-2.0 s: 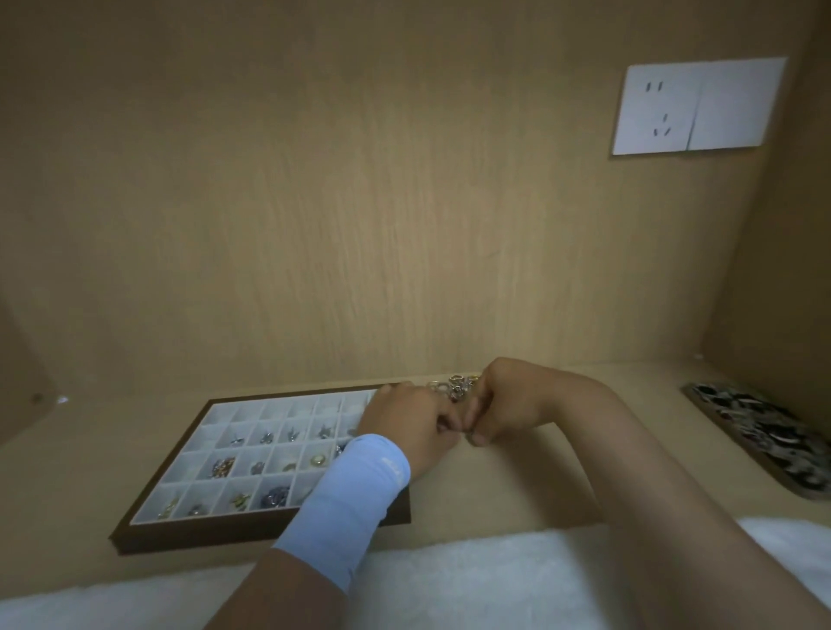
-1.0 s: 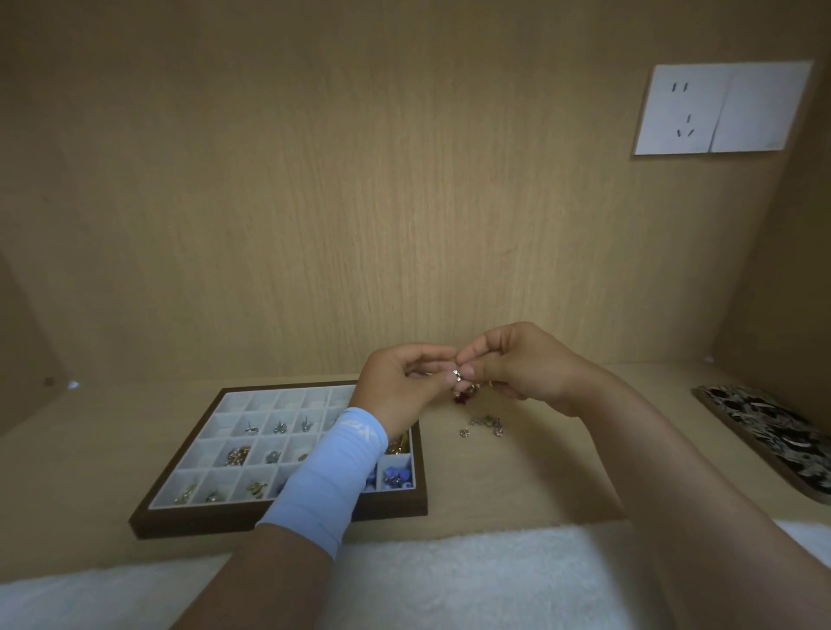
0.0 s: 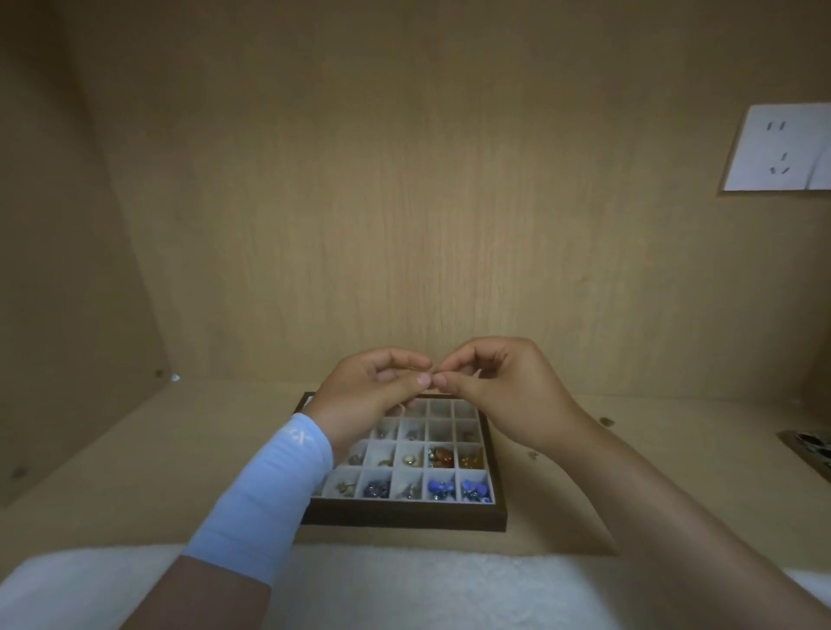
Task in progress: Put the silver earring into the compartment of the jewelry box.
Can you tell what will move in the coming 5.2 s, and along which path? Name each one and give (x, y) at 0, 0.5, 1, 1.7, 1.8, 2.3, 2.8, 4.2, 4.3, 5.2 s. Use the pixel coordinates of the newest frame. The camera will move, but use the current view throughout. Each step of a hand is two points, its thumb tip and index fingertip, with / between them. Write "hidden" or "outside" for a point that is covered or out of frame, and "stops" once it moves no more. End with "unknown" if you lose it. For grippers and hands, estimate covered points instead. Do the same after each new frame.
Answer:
small silver earring: (432, 375) (339, 366) hidden hidden hidden hidden hidden hidden hidden hidden
small silver earring: hidden hidden hidden hidden hidden (528, 452) (510, 410) hidden hidden hidden
left hand: (426, 377)/(430, 365) (335, 370)/(336, 361) (286, 412)/(304, 406) (344, 397)/(359, 389) (384, 407)/(399, 398) (513, 436)/(523, 436) (510, 417)/(514, 407) (458, 416)/(450, 386) (459, 417)/(451, 386) (528, 428)/(537, 428)
right hand: (434, 379)/(437, 377) (339, 361)/(337, 367) (303, 414)/(306, 418) (400, 393)/(397, 398) (440, 402)/(437, 406) (537, 461)/(532, 452) (514, 410)/(509, 407) (465, 398)/(467, 406) (459, 400)/(464, 406) (550, 435)/(545, 434)

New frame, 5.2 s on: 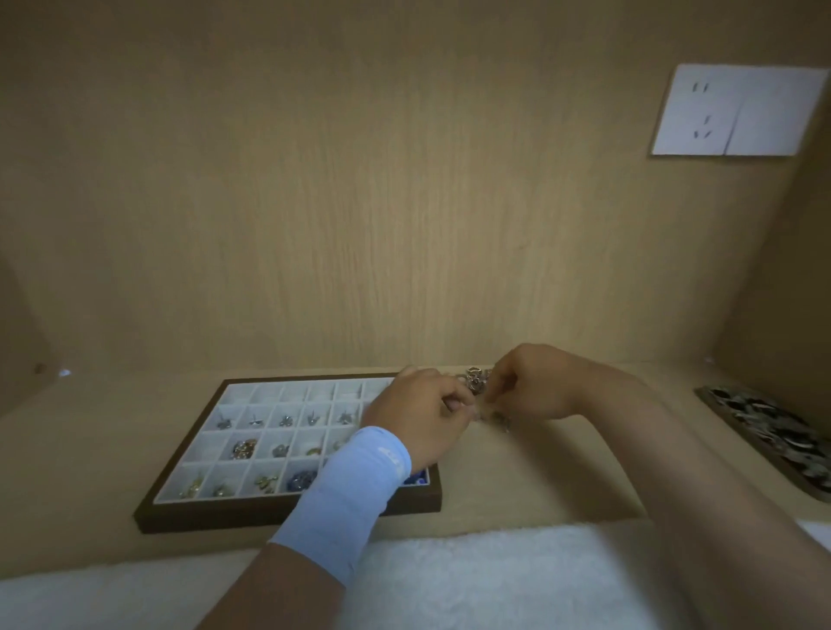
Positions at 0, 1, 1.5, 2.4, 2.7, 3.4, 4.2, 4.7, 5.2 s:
small silver earring: (479, 410) (439, 358) (359, 348) hidden hidden hidden hidden hidden hidden
small silver earring: hidden hidden hidden hidden hidden hidden hidden (483, 382) (432, 341)
left hand: (469, 403)/(478, 402) (435, 361)/(445, 352) (355, 354)/(358, 343) (192, 407)/(216, 393) (186, 408)/(220, 394) (347, 401)/(364, 384) (513, 428)/(512, 423) (479, 384)/(481, 384) (432, 338)/(431, 346)
right hand: (492, 408)/(486, 408) (441, 352)/(445, 372) (357, 343)/(359, 362) (215, 410)/(231, 406) (219, 414)/(238, 411) (467, 386)/(458, 389) (515, 434)/(519, 426) (486, 393)/(486, 395) (430, 343)/(420, 334)

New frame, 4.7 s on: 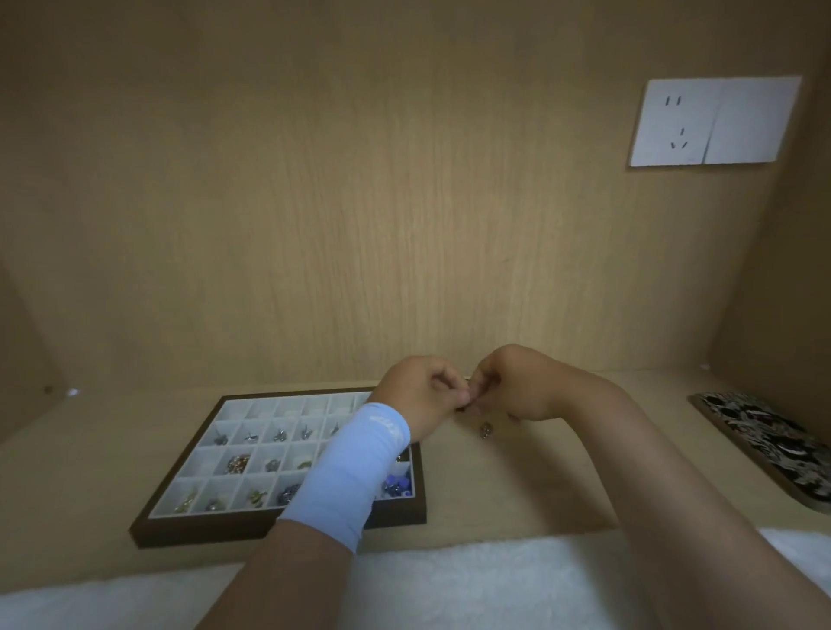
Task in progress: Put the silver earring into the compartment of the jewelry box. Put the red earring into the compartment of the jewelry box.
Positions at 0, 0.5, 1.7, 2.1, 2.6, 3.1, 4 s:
small silver earring: (469, 394) (416, 355) hidden hidden hidden hidden hidden
small silver earring: hidden hidden hidden hidden (462, 398) (407, 359) (341, 348)
left hand: (465, 396)/(466, 396) (416, 353)/(415, 360) (404, 383)/(415, 373) (443, 403)/(453, 403) (458, 405)/(468, 397) (405, 360)/(411, 351) (343, 351)/(344, 354)
right hand: (474, 405)/(472, 407) (415, 357)/(404, 349) (451, 380)/(440, 382) (494, 426)/(470, 421) (472, 396)/(469, 400) (405, 359)/(407, 362) (348, 343)/(347, 355)

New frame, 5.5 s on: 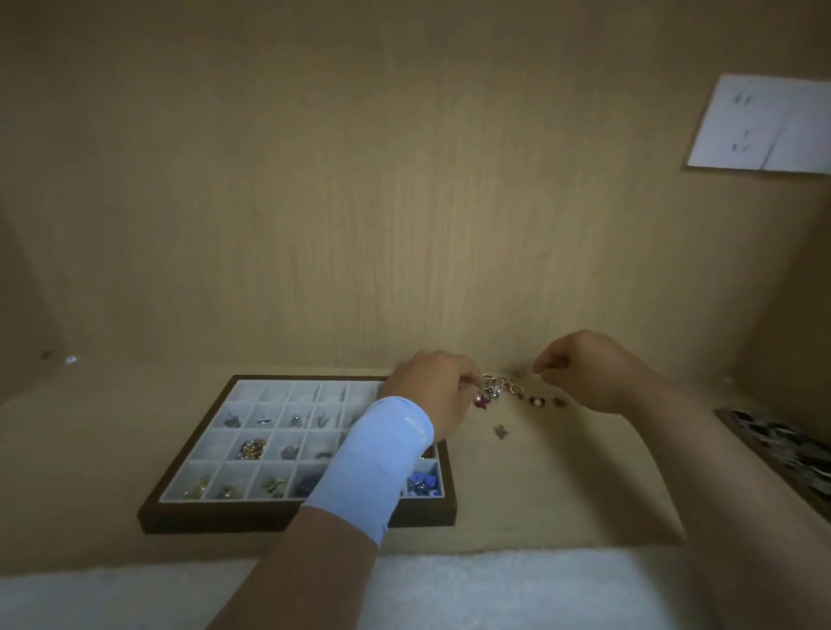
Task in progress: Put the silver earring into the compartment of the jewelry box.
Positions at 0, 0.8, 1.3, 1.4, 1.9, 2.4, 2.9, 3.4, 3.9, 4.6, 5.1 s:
red gem earring: (536, 401) (487, 365) (415, 366) (396, 379) (323, 419) (217, 446) stops
red gem earring: (482, 401) (482, 401) (482, 401) (482, 401) (482, 401) (482, 401) (482, 401) (482, 401) (464, 384) (437, 356) (343, 376)
left hand: (470, 383)/(483, 381) (485, 365)/(491, 357) (412, 362)/(420, 357) (391, 375)/(400, 371) (228, 405)/(239, 399) (189, 422)/(218, 425) (208, 404)/(228, 410) (346, 402)/(366, 386) (477, 406)/(486, 393) (438, 366)/(448, 358) (343, 384)/(351, 376)
right hand: (547, 375)/(534, 376) (486, 373)/(488, 369) (418, 369)/(416, 370) (398, 380)/(397, 383) (327, 416)/(327, 422) (213, 424)/(217, 431) (217, 434)/(224, 433) (454, 372)/(442, 377) (483, 406)/(475, 400) (446, 359)/(441, 345) (349, 379)/(343, 387)

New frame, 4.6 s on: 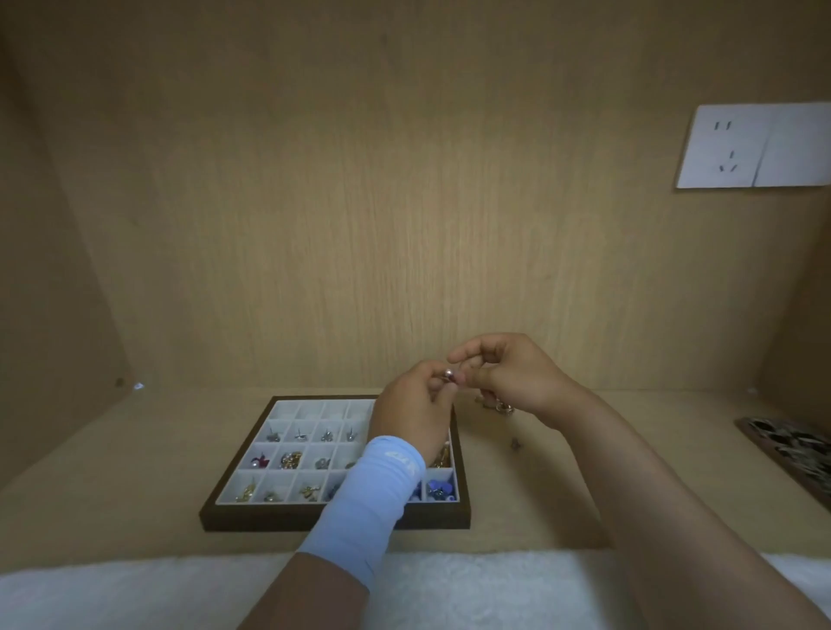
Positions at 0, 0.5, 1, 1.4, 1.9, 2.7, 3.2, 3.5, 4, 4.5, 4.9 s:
red gem earring: (449, 374) (365, 394) (312, 410) (261, 457) stops
small silver earring: hidden hidden hidden hidden hidden hidden hidden hidden (497, 364) (439, 353) (369, 367)
left hand: (450, 382)/(459, 376) (364, 400)/(371, 393) (309, 415)/(322, 415) (258, 447)/(267, 430) (255, 439)/(271, 427) (453, 402)/(458, 388) (506, 418)/(514, 395) (503, 401)/(512, 387) (492, 365)/(498, 360) (436, 355)/(438, 353) (361, 366)/(371, 370)
right hand: (457, 376)/(452, 364) (370, 396)/(364, 403) (318, 409)/(312, 419) (259, 438)/(269, 445) (257, 451)/(274, 450) (531, 384)/(522, 382) (536, 396)/(524, 385) (539, 390)/(529, 388) (496, 366)/(497, 360) (443, 352)/(438, 355) (370, 368)/(363, 365)

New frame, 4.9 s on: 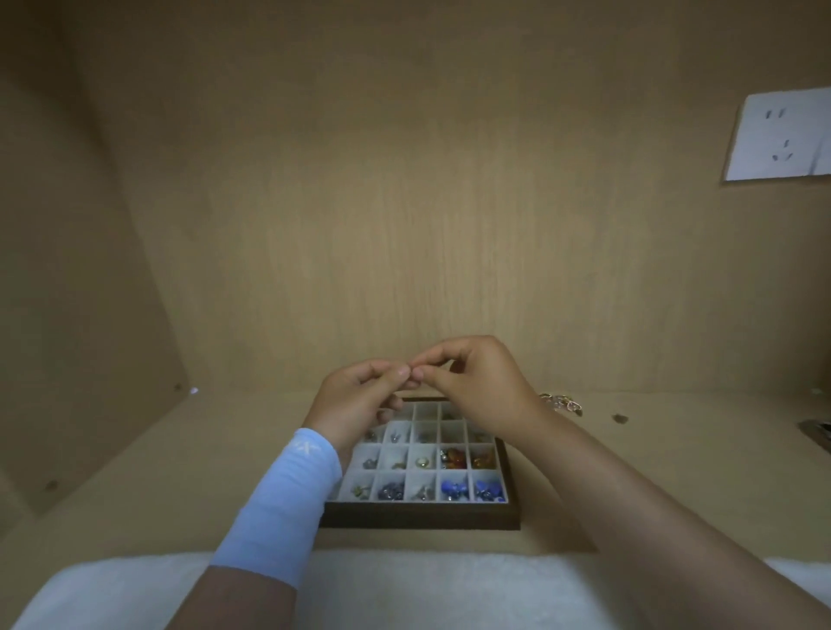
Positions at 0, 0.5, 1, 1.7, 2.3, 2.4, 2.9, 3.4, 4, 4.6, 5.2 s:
small silver earring: (410, 372) (397, 402) (389, 427) hidden hidden hidden hidden hidden hidden hidden hidden
small silver earring: hidden hidden hidden hidden (518, 389) (514, 383) (482, 372) (427, 400) hidden hidden hidden
small silver earring: hidden hidden hidden hidden hidden hidden hidden hidden hidden (517, 401) (503, 392)
left hand: (402, 370)/(412, 374) (385, 404)/(393, 402) (377, 424)/(394, 406) (458, 404)/(473, 392) (487, 392)/(497, 382) (488, 384)/(497, 374) (480, 371)/(475, 366) (423, 388)/(423, 389) (439, 388)/(443, 379) (512, 421)/(505, 394) (500, 398)/(505, 385)
right hand: (411, 372)/(405, 369) (396, 401)/(398, 410) (394, 426)/(398, 433) (527, 399)/(523, 405) (519, 387)/(531, 401) (517, 379)/(526, 396) (483, 363)/(478, 368) (430, 387)/(434, 398) (460, 377)/(461, 388) (523, 406)/(528, 410) (506, 389)/(512, 399)

